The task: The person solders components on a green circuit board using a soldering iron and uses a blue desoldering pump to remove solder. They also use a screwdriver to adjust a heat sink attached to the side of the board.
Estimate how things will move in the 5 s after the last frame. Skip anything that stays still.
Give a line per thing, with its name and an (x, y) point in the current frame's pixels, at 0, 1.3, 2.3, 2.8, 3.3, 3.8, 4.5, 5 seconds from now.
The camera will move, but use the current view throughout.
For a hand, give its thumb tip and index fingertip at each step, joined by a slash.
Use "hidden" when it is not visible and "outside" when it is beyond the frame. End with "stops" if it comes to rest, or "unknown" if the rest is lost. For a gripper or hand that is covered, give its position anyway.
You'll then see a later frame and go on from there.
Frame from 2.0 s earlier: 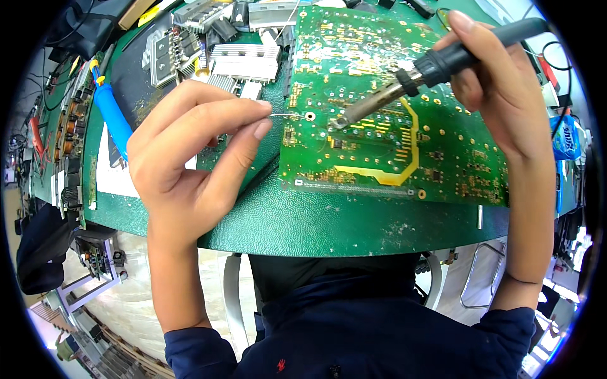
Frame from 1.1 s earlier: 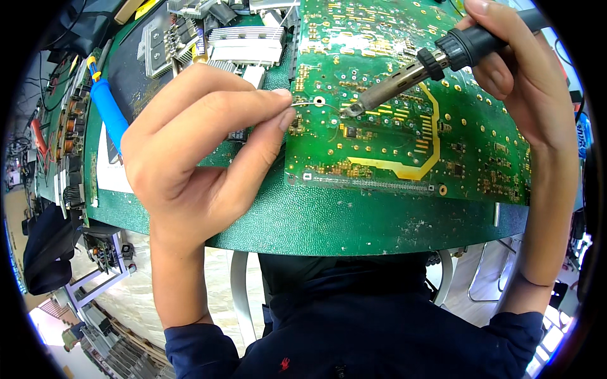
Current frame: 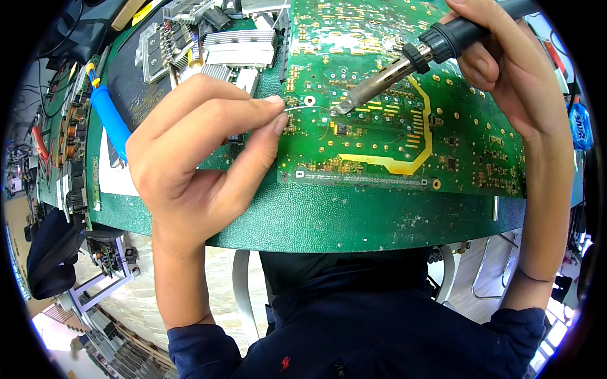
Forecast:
black soldering iron: (452, 39) (455, 38) (454, 38) (448, 37) (432, 30) (421, 25) stops
blue desoldering pump: (104, 106) (104, 106) (104, 106) (104, 106) (107, 108) (93, 111) hidden (33, 236)
piece of solder wire: (303, 107) (308, 108) (287, 91) (243, 98) (246, 110) stops
left hand: (265, 117)/(269, 101) (271, 116)/(275, 100) (254, 102)/(254, 85) (213, 108)/(213, 101) (105, 79)/(91, 84) (91, 94)/(94, 102) unknown
right hand: outside/(453, 30) outside/(455, 34) outside/(460, 35) (451, 1)/(462, 39) outside/(432, 26) outside/(428, 23) outside/(430, 26) outside/(429, 28)

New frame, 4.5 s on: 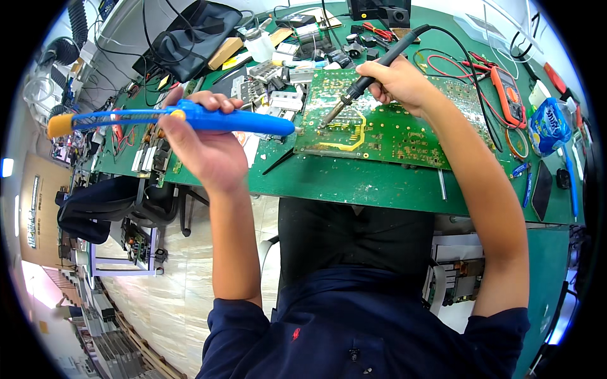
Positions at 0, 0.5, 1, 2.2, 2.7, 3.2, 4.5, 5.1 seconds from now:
black soldering iron: (362, 83) (361, 84) (362, 84) (364, 84) (364, 86) (367, 87) (388, 50) (386, 160)
blue desoldering pump: (194, 117) (215, 114) (219, 136) (250, 183) (253, 197) (189, 219) (167, 225) (325, 235)
left hand: (153, 126)/(184, 88) (175, 123)/(208, 93) (183, 160)/(213, 113) (233, 250)/(247, 149) (250, 240)/(242, 173) (165, 259)/(168, 211) (181, 218)/(173, 208) (342, 239)/(339, 227)
right hand: (357, 67)/(369, 83) (355, 68)/(368, 84) (358, 69)/(369, 84) (363, 65)/(371, 83) (359, 71)/(369, 85) (364, 68)/(374, 86) (414, 51)/(388, 39) (452, 229)/(387, 175)

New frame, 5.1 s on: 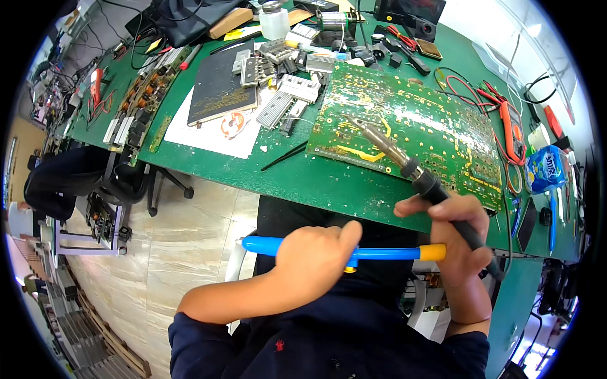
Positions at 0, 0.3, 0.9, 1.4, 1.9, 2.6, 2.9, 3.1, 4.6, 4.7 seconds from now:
black soldering iron: (432, 189) (385, 218) (508, 160) (487, 144) (415, 73) (412, 107) (410, 101) (412, 102) (408, 106) (407, 107)
blue desoldering pump: (337, 252) (326, 246) (197, 104) (225, 75) stops
piece of solder wire: (303, 119) (303, 119) (303, 119) (303, 119) (304, 122) (324, 133) (323, 134) (323, 134) (327, 128) (325, 127)
left hand: (342, 252)/(343, 240) (377, 251)/(376, 238) (213, 106)/(198, 84) (277, 110)/(282, 94) (284, 120)/(291, 116) (306, 138)/(309, 124) (305, 139)/(308, 125) (304, 139)/(309, 126) (302, 132)/(312, 119) (302, 132)/(311, 120)
right hand: (488, 271)/(425, 202) (426, 306)/(381, 236) (524, 198)/(512, 166) (510, 150)/(486, 123) (430, 49)/(414, 65) (422, 73)/(418, 96) (419, 65)/(413, 94) (422, 67)/(415, 93) (415, 79)/(417, 104) (415, 79)/(417, 104)

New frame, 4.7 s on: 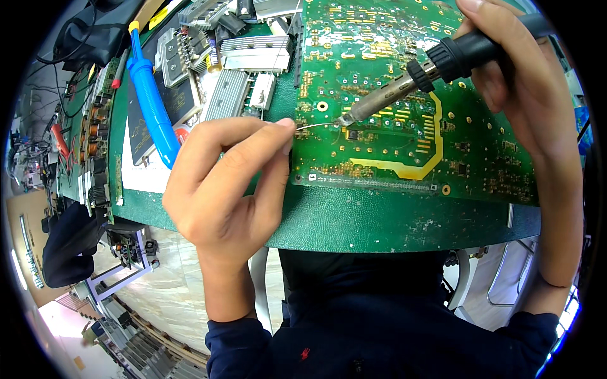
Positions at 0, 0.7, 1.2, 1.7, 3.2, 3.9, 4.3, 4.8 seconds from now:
black soldering iron: (460, 57) (461, 54) (467, 62) (466, 62) (459, 56) (450, 41) (438, 36) (430, 35)
blue desoldering pump: (144, 85) (144, 85) (144, 85) (144, 85) (144, 85) (160, 76) (64, 128) (65, 317)
piece of solder wire: (314, 125) (314, 124) (318, 124) (317, 125) (284, 121) (269, 124) stops
left hand: (276, 138)/(283, 119) (276, 139)/(281, 121) (280, 136)/(286, 118) (286, 135)/(290, 121) (254, 132)/(260, 118) (161, 62)/(155, 79) (38, 126)/(62, 88) unknown
right hand: (472, 8)/(473, 50) (472, 12)/(472, 53) (479, 15)/(477, 57) (481, 17)/(476, 58) (461, 0)/(469, 48) outside/(452, 43) (435, 1)/(440, 38) outside/(434, 33)

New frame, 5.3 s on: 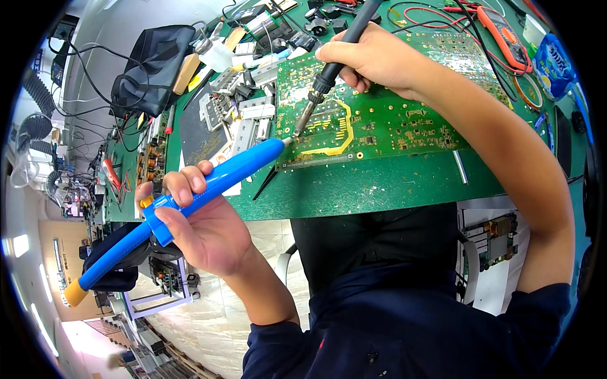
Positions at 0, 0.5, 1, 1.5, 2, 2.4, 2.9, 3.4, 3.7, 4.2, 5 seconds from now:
black soldering iron: (329, 74) (328, 74) (327, 77) (328, 77) (326, 77) (329, 76) (329, 76) (314, 27) (337, 1) (347, 86) (429, 132)
blue desoldering pump: (178, 207) (192, 219) (213, 236) (211, 234) (215, 237) (242, 248) (192, 294) (163, 279) (235, 236) (282, 218) (324, 238)
left hand: (153, 220)/(145, 187) (176, 237)/(152, 197) (190, 225)/(168, 221) (180, 198)/(187, 207) (184, 202)/(206, 222) (218, 242)/(213, 226) (181, 343)/(163, 296) (170, 257)/(160, 253) (258, 235)/(230, 216) (340, 251)/(327, 223) (367, 248)/(354, 240)
right hand: (317, 52)/(333, 68) (318, 53)/(331, 68) (318, 53)/(337, 74) (319, 53)/(338, 73) (314, 55)/(332, 75) (320, 58)/(335, 73) (318, 52)/(333, 69) outside/(310, 16) outside (473, 155)/(351, 74) (518, 247)/(437, 142)

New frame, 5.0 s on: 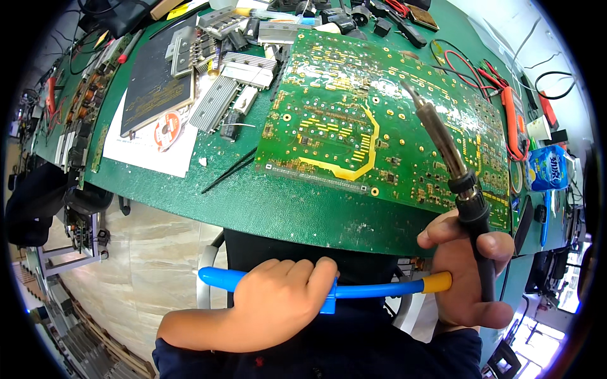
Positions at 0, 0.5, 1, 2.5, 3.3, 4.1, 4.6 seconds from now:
black soldering iron: (474, 212) (417, 282) (481, 269) (540, 154) (419, 66) (410, 92) (403, 87)
blue desoldering pump: (318, 291) (308, 295) (308, 276) (116, 104) (134, 87) stops
piece of solder wire: (240, 124) (240, 124) (240, 124) (240, 124) (247, 128) (253, 138) (282, 141)
left hand: (329, 281)/(319, 272) (369, 292)/(367, 290) (335, 270)/(338, 260) (152, 86)/(150, 63) (219, 129)/(224, 115) (229, 142)/(227, 123) (249, 161)/(261, 132)
right hand: (506, 332)/(488, 235) outside/(412, 310) (466, 370)/(485, 293) (566, 177)/(541, 131) (450, 29)/(413, 48) (428, 34)/(406, 75) (420, 30)/(403, 72)

